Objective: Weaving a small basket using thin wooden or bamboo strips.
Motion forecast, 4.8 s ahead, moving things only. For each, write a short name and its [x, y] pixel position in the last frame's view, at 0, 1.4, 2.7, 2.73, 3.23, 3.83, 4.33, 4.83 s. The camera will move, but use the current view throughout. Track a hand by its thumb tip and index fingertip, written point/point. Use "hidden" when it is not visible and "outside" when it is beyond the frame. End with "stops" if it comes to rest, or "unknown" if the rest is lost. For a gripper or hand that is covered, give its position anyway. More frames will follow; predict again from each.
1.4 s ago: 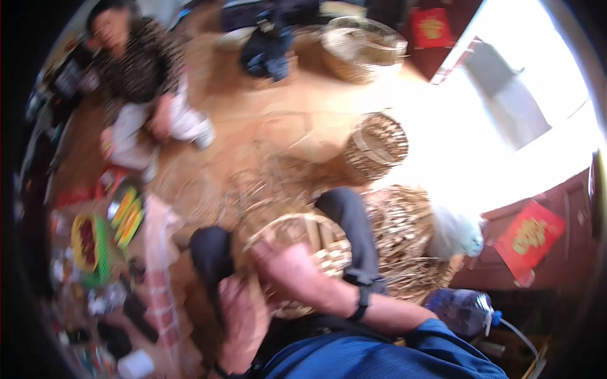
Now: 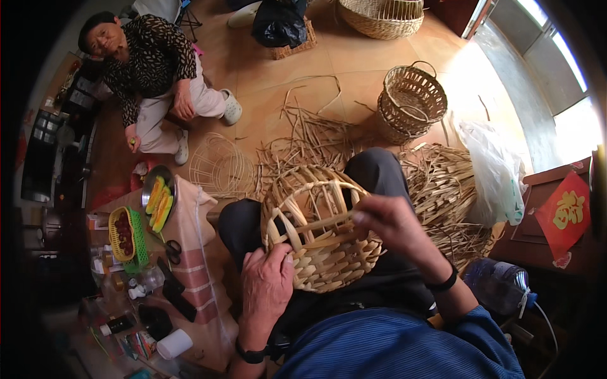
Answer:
short tan weaving strip: [327, 222] [269, 193] [394, 154] [392, 149] [316, 189] [310, 212] [307, 231] [318, 240]
left hand: [289, 259]/[288, 250] [324, 242]/[311, 236] [334, 263]/[325, 224] [336, 265]/[325, 224] [353, 246]/[329, 224] [343, 248]/[334, 232] [337, 259]/[331, 246] [336, 260]/[332, 249]
right hand: [352, 219]/[354, 222] [310, 220]/[313, 208] [378, 167]/[366, 175] [372, 164]/[360, 172] [326, 209]/[337, 205] [331, 222]/[332, 215] [345, 252]/[327, 214] [353, 256]/[356, 246]

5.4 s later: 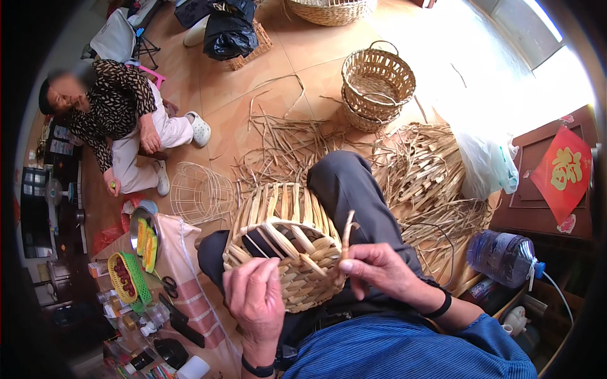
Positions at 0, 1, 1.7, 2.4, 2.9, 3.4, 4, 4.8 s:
short tan weaving strip: [345, 244] [313, 228] [315, 248] [339, 202] [343, 214] [351, 201] stops
left hand: [281, 268]/[275, 258] [304, 238]/[300, 232] [304, 237]/[303, 222] [298, 251]/[304, 232] [298, 239]/[305, 228] [284, 247]/[285, 232] [272, 252]/[267, 236] [177, 272]/[174, 262]
right hand: [341, 265]/[338, 276] [319, 224]/[320, 230] [326, 218]/[328, 222] [359, 178]/[344, 188] [374, 178]/[367, 199] [446, 175]/[441, 184] [408, 212]/[409, 209] [415, 197]/[413, 193]

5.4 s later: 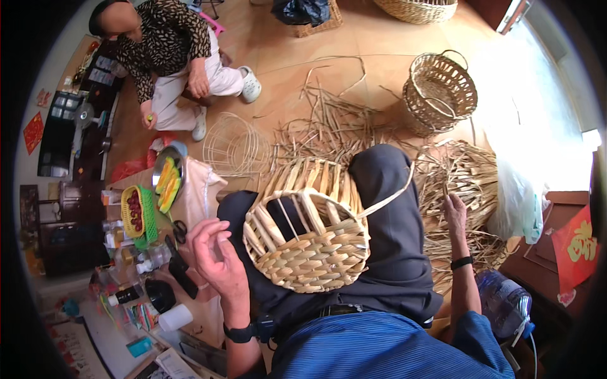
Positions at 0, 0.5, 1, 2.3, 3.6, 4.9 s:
short tan weaving strip: [393, 197] [371, 208] [368, 213] hidden hidden hidden
long tan weaving strip: [446, 189] [380, 196] [373, 221] [366, 225] [366, 218] [369, 217]
left hand: [221, 233]/[220, 224] [338, 228]/[342, 214] [345, 222]/[344, 210] [341, 220]/[338, 208] [326, 221]/[324, 215] [324, 229]/[329, 221]
right hand: [446, 194]/[444, 199] [390, 202]/[385, 194] [380, 217]/[383, 223] [358, 212]/[357, 213] [359, 211]/[360, 209] [372, 217]/[369, 205]

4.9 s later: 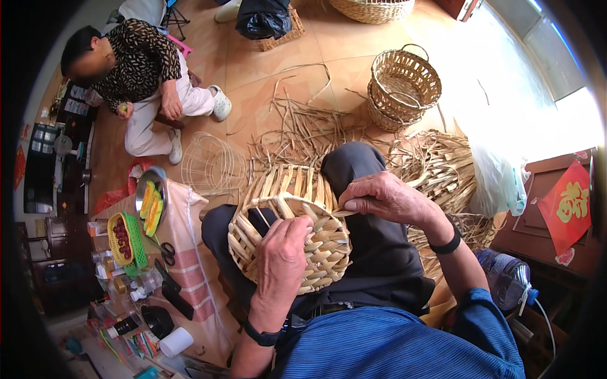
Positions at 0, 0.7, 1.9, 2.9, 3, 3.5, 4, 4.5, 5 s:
long tan weaving strip: [345, 213] [345, 218] [318, 211] [316, 212] [316, 212] [318, 208] [316, 213] [314, 215] [302, 218]
left hand: [304, 230]/[307, 222] [315, 228]/[308, 227] [319, 211]/[302, 199] [308, 214]/[305, 199] [309, 214]/[305, 200] [316, 214]/[309, 198] [307, 223]/[300, 221] [310, 221]/[300, 219] [288, 237]/[282, 231]
right hand: [348, 212]/[344, 202] [353, 228]/[365, 223] [333, 216]/[335, 211] [331, 215]/[331, 210] [332, 211]/[332, 207] [329, 213]/[326, 205] [329, 217]/[323, 209] [332, 219]/[325, 210] [330, 215]/[329, 206]

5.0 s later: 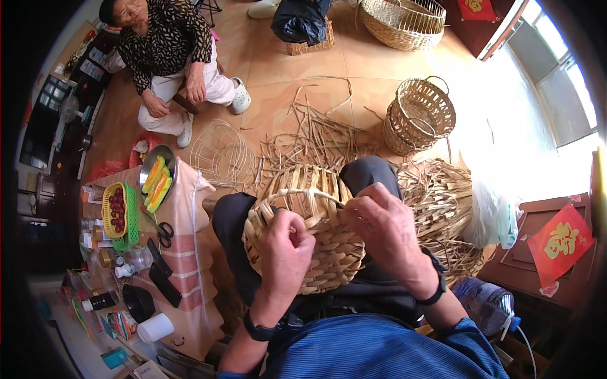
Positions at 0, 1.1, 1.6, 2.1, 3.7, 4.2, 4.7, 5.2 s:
short tan weaving strip: hidden [307, 240] [297, 238] [273, 241] hidden hidden hidden hidden
long tan weaving strip: [322, 218] [343, 215] [320, 221] [268, 229] [269, 177] [325, 183] [343, 184] [333, 202]
left hand: [303, 235]/[300, 228] [293, 232]/[288, 235] [257, 244]/[257, 236] [199, 245]/[209, 248] [315, 200]/[306, 173] [318, 208]/[312, 180] [301, 231]/[296, 226] [247, 246]/[254, 256]
right hand: [351, 219]/[353, 210] [346, 231]/[350, 222] [384, 211]/[386, 205] [349, 227]/[344, 219] [332, 228]/[327, 221] [336, 231]/[332, 225] [337, 229]/[321, 219] [355, 218]/[342, 213]

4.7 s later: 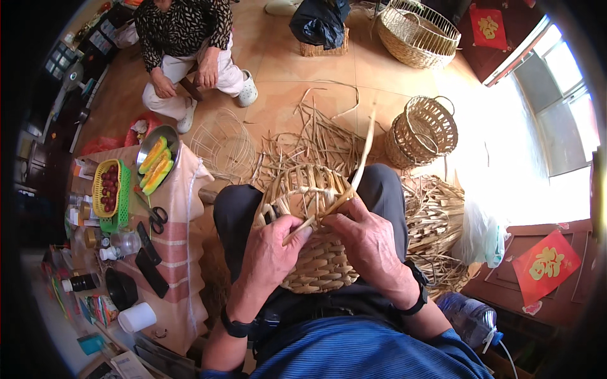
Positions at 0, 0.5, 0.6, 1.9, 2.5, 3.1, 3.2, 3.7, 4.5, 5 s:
partly woven small basket: [310, 229] [310, 229] [308, 230] [319, 227] [316, 227] [321, 229] [322, 228] [319, 227] [320, 228] [327, 226]
long tan weaving strip: [353, 188] [342, 203] [342, 202] [243, 258] [273, 192] [308, 164] [308, 168] [333, 192] [263, 208] [250, 207]
left hand: [307, 229]/[300, 224] [250, 240]/[255, 251] [272, 248]/[269, 251] [143, 258]/[164, 280] [292, 225]/[295, 200] [299, 219]/[291, 207] [296, 219]/[290, 207] [253, 248]/[248, 245] [254, 243]/[246, 223] [276, 238]/[264, 209]
right hand: [343, 231]/[329, 219] [361, 222]/[350, 215] [357, 226]/[348, 219] [305, 247]/[299, 238] [322, 208]/[327, 195] [313, 227]/[313, 225] [314, 226]/[314, 222] [320, 222]/[313, 213] [297, 224]/[301, 212] [295, 222]/[298, 217]

